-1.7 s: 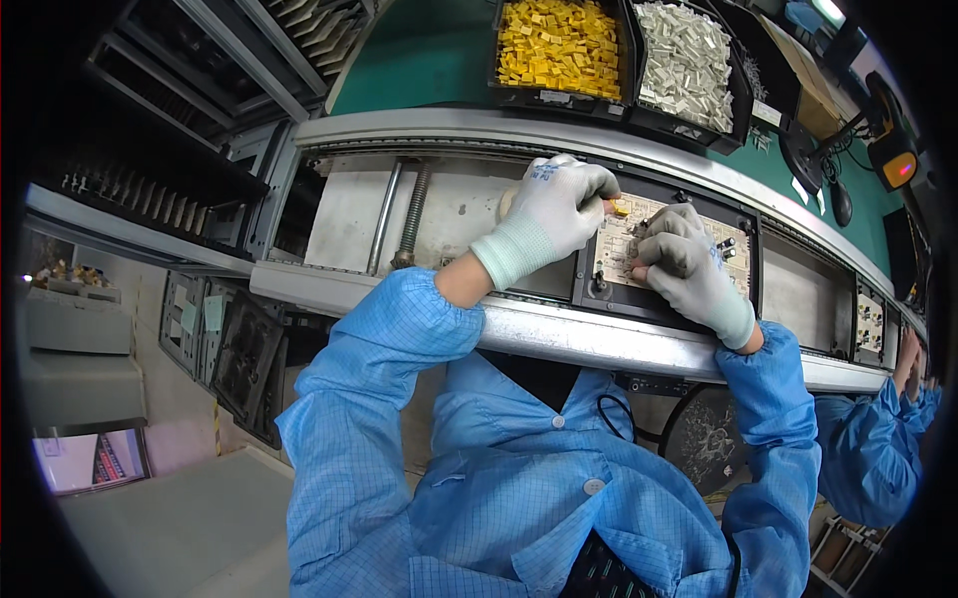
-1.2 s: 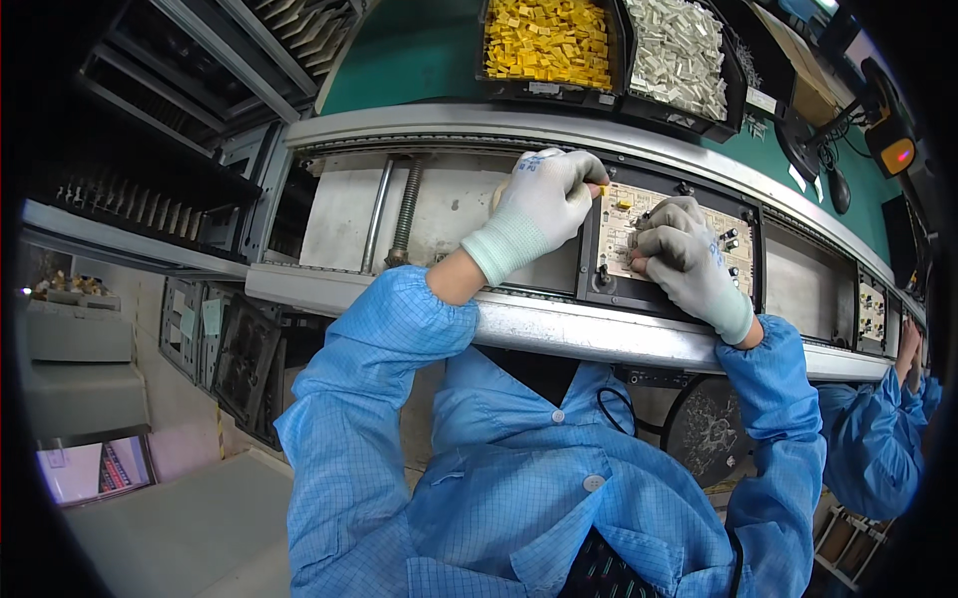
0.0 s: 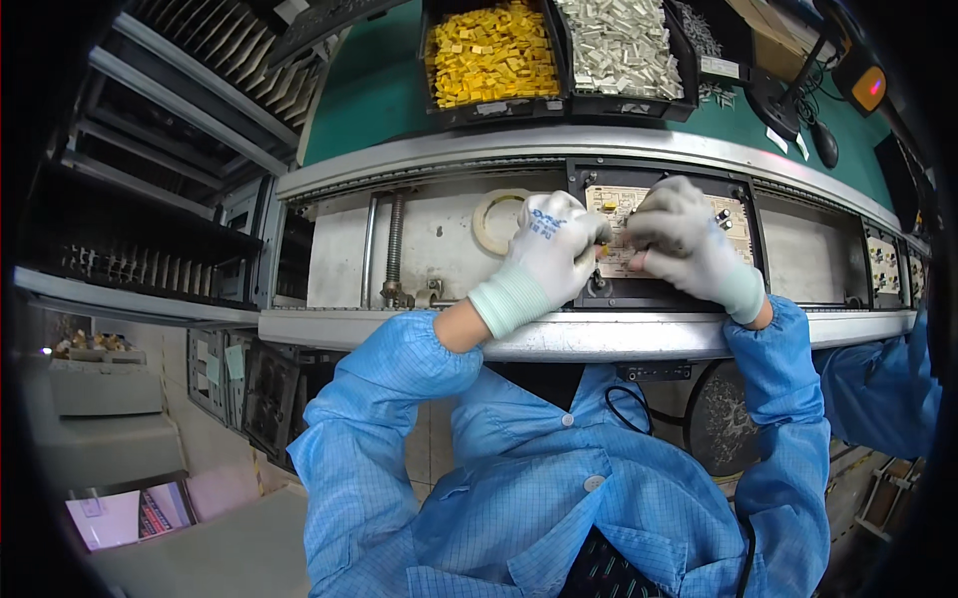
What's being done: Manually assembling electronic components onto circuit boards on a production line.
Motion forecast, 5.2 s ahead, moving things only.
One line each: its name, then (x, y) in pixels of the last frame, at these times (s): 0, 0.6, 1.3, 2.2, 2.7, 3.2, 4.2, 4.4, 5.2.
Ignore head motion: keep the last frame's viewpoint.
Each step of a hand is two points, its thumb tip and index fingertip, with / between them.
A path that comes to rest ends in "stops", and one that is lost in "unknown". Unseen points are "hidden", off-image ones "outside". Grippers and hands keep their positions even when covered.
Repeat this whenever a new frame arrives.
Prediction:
left hand: (593, 250)/(602, 238) (611, 249)/(620, 243) (607, 250)/(626, 235) (615, 152)/(622, 131) (619, 66)/(615, 58) (606, 54)/(587, 45) (503, 173)/(511, 175) (504, 173)/(512, 175) (509, 179)/(507, 181)
right hand: (648, 252)/(641, 231) (673, 204)/(672, 192) (697, 132)/(693, 116) (678, 58)/(684, 48) (754, 190)/(756, 175) (754, 211)/(753, 205) (726, 212)/(729, 212) (727, 197)/(734, 202) (729, 207)/(729, 194)

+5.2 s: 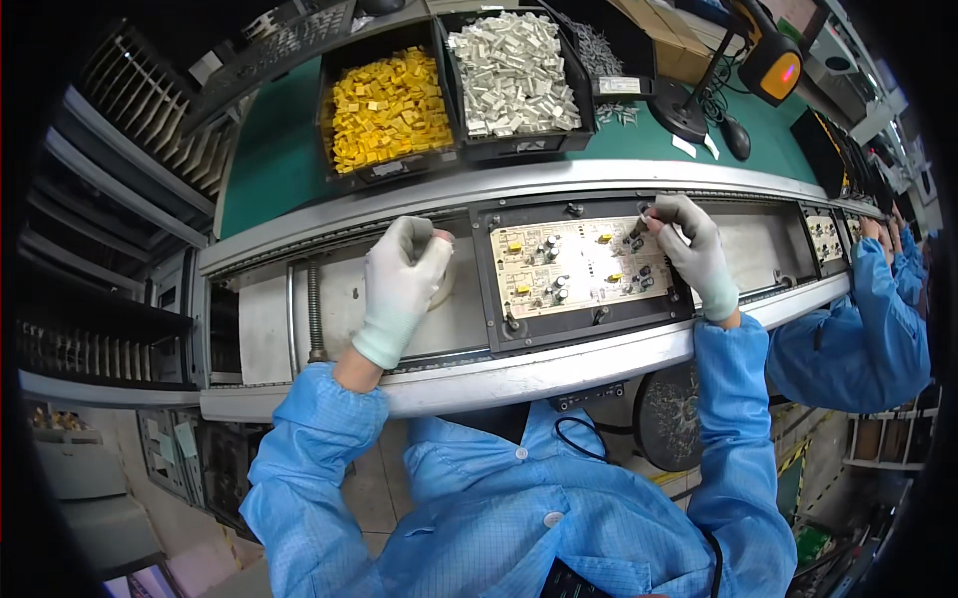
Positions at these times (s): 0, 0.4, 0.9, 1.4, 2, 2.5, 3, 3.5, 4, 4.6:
black carrier tray with beige circuit board: (584, 265) (584, 265) (584, 265) (584, 265) (584, 265) (584, 265) (599, 257) (630, 270) stops
small white component: (443, 235) (438, 237) (458, 259) (462, 270) hidden hidden hidden hidden hidden hidden
left hand: (442, 234)/(440, 235) (441, 240)/(438, 242) (458, 261)/(462, 259) (457, 274)/(461, 269) (530, 262)/(535, 253) (532, 260)/(537, 251) (252, 400)/(237, 384) (250, 529)/(254, 544) (228, 505)/(238, 514) (230, 508)/(227, 505)
right hand: (658, 219)/(656, 207) (639, 235)/(637, 225) (626, 248)/(622, 238) (662, 196)/(655, 187) (660, 199)/(657, 185) (652, 204)/(651, 194) (629, 200)/(627, 186) (473, 311)/(447, 275) (448, 334)/(446, 313) (774, 231)/(789, 233)

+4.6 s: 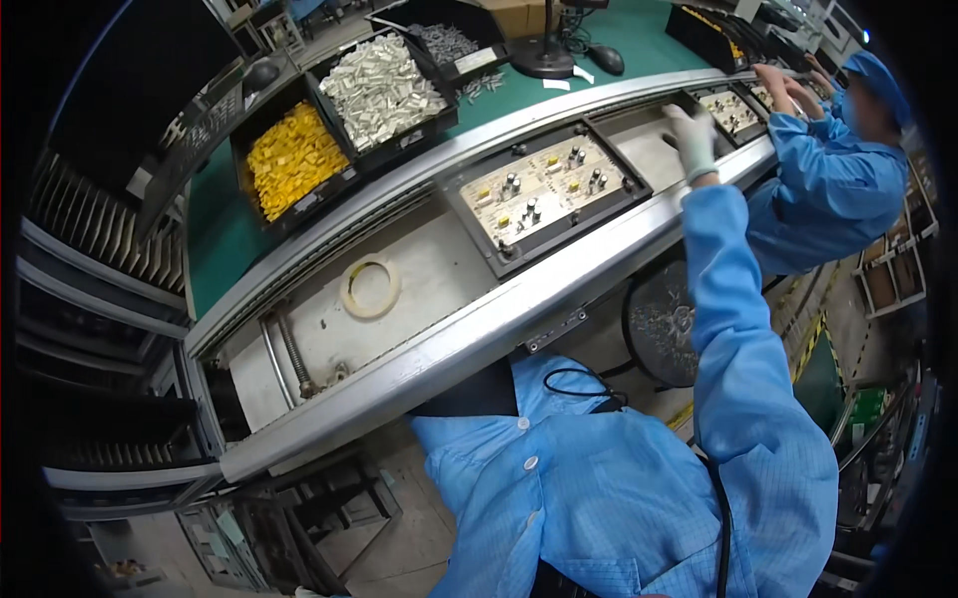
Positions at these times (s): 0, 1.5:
empty black carrier tray with cutouts: (272, 550) (299, 430)
left hand: (302, 589)/(299, 588) (267, 524)/(258, 503)
right hand: (666, 112)/(682, 108) (338, 337)/(333, 334)

